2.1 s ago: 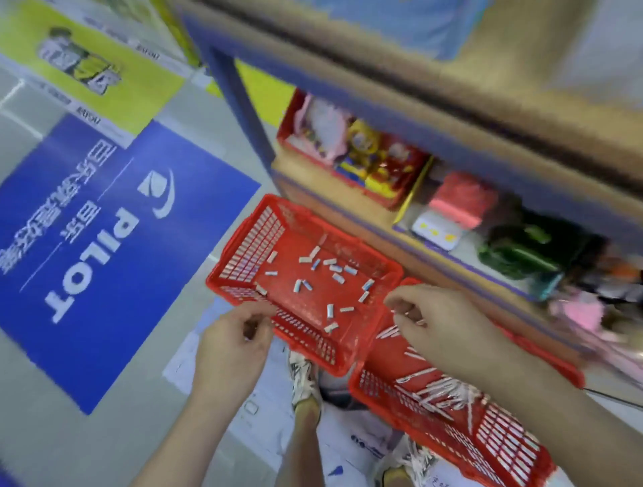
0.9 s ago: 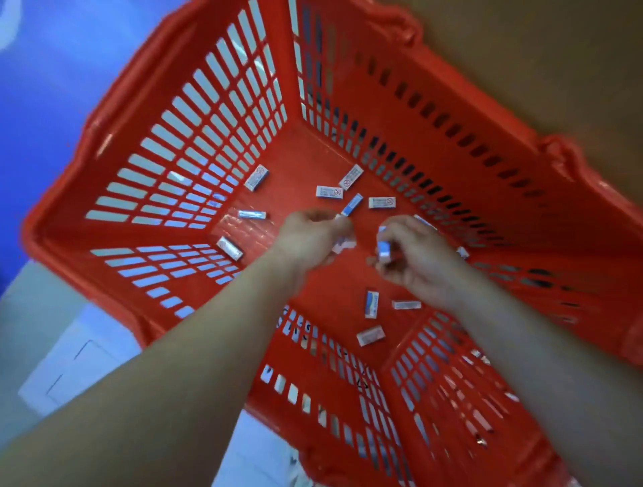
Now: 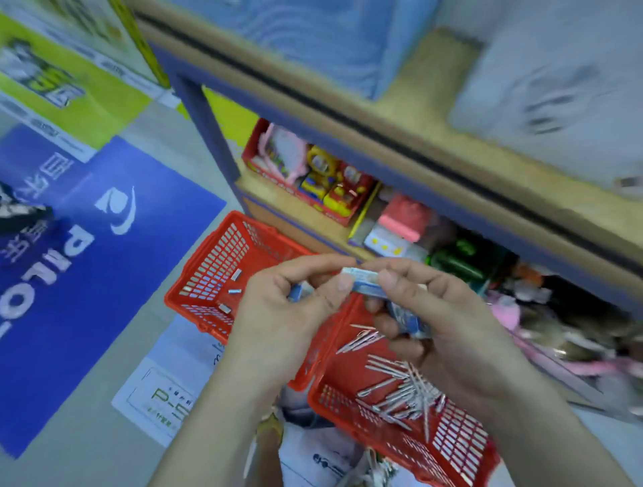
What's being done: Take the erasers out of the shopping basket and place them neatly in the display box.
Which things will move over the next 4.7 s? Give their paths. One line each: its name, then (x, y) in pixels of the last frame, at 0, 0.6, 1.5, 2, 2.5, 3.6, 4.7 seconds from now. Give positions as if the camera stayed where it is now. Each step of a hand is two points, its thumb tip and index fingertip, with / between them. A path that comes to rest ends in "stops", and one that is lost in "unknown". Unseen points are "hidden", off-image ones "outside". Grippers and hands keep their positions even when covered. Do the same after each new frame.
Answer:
blue and white Pilot eraser: (364, 282) outside outside outside stops
blue and white Pilot eraser: (298, 292) outside hidden hidden outside outside hidden
blue and white Pilot eraser: (404, 317) outside outside outside outside hidden outside
blue and white Pilot eraser: (419, 328) outside outside outside outside outside hidden
left hand: (358, 276)/(360, 266) outside outside outside outside outside outside
right hand: (377, 288)/(358, 277) outside outside outside outside outside outside

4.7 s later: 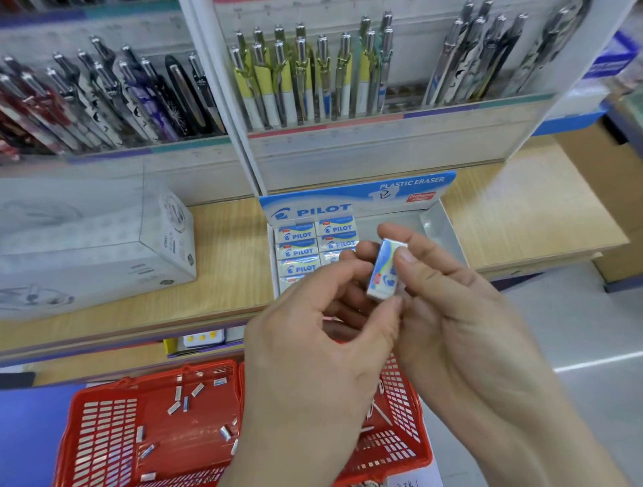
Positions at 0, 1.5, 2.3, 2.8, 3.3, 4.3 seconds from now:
blue and white Pilot eraser: (385, 269) (376, 218) stops
blue and white Pilot eraser: hidden (411, 221) (382, 237) (387, 255) (394, 238) (370, 238)
left hand: (412, 301)/(393, 259) (298, 246)/(293, 214) (416, 261)/(403, 193) (396, 270)/(392, 224) (307, 241)/(320, 227) (241, 268)/(265, 257)
right hand: (398, 258)/(371, 234) (392, 214)/(393, 215) (405, 227)/(372, 199) (409, 274)/(398, 272) (403, 249)/(392, 228) (407, 249)/(387, 234)

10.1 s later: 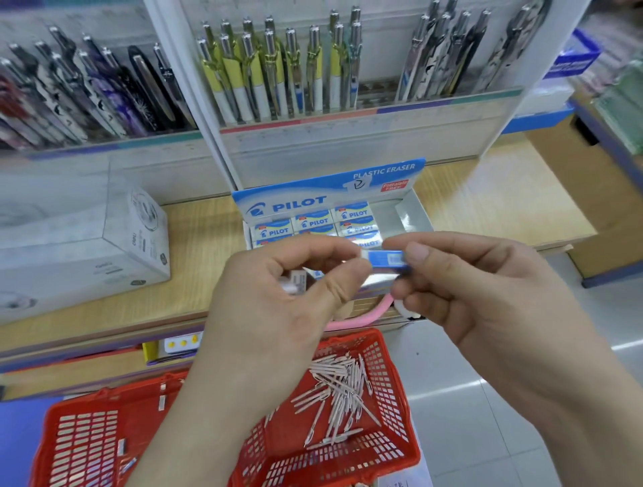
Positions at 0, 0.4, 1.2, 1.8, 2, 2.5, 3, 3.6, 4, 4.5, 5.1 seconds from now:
blue and white Pilot eraser: (385, 261) (384, 261) (367, 259) hidden hidden hidden hidden (367, 260) stops
blue and white Pilot eraser: (296, 282) (301, 279) (306, 277) (310, 275) (323, 267) (382, 257) (397, 271) (385, 268) (368, 277) hidden hidden
blue and white Pilot eraser: (287, 288) hidden hidden hidden hidden (302, 273) (319, 297) (295, 293) (284, 291) (331, 282) (399, 267)
left hand: (378, 267)/(375, 257) (362, 235)/(361, 265) (281, 260)/(266, 237) (289, 199)/(323, 197) (301, 194)/(337, 189) (389, 260)/(384, 225) (408, 271)/(405, 234) (317, 280)/(320, 275) (313, 278)/(319, 274) (345, 314)/(359, 224) (393, 267)/(400, 245)
right hand: (415, 266)/(385, 259) (385, 277)/(383, 249) (369, 260)/(377, 233) (294, 336)/(321, 299) (323, 335)/(330, 278) (390, 254)/(376, 248) (407, 267)/(389, 256) (397, 247)/(383, 249) (385, 256)/(384, 258) (362, 273)/(366, 288) (407, 267)/(406, 276)

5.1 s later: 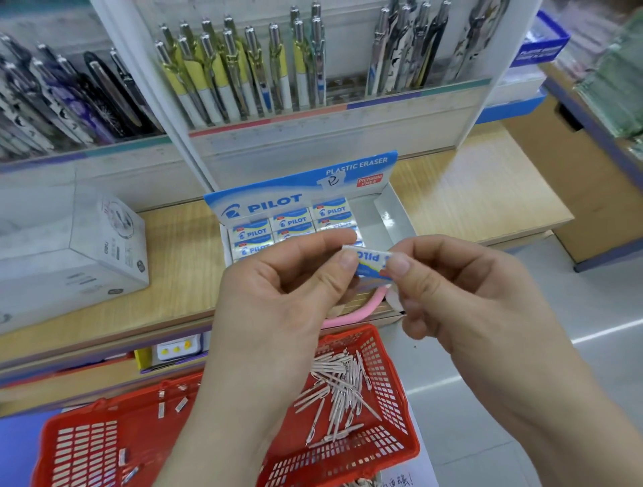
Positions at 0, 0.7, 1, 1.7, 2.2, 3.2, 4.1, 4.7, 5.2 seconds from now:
blue and white Pilot eraser: (368, 262) (385, 257) (389, 242) (365, 203) (366, 200) hidden hidden hidden hidden
blue and white Pilot eraser: (131, 474) (131, 474) (131, 474) (131, 474) (131, 474) (131, 474) hidden hidden (144, 469)
pair of blue and white Pilot erasers: hidden hidden hidden hidden hidden outside (205, 447) (180, 445) (156, 457)
left hand: (361, 262)/(369, 240) (410, 266)/(389, 232) (384, 233)/(371, 225) (338, 246)/(329, 217) (323, 243)/(326, 225) outside (130, 465)/(135, 458) (121, 458)/(125, 447) (132, 463)/(130, 450)
right hand: (374, 262)/(376, 270) (407, 246)/(384, 248) (388, 260)/(384, 227) (383, 203)/(380, 198) (378, 198)/(381, 194) outside (200, 455)/(205, 442) (172, 441)/(175, 432) (141, 455)/(136, 450)

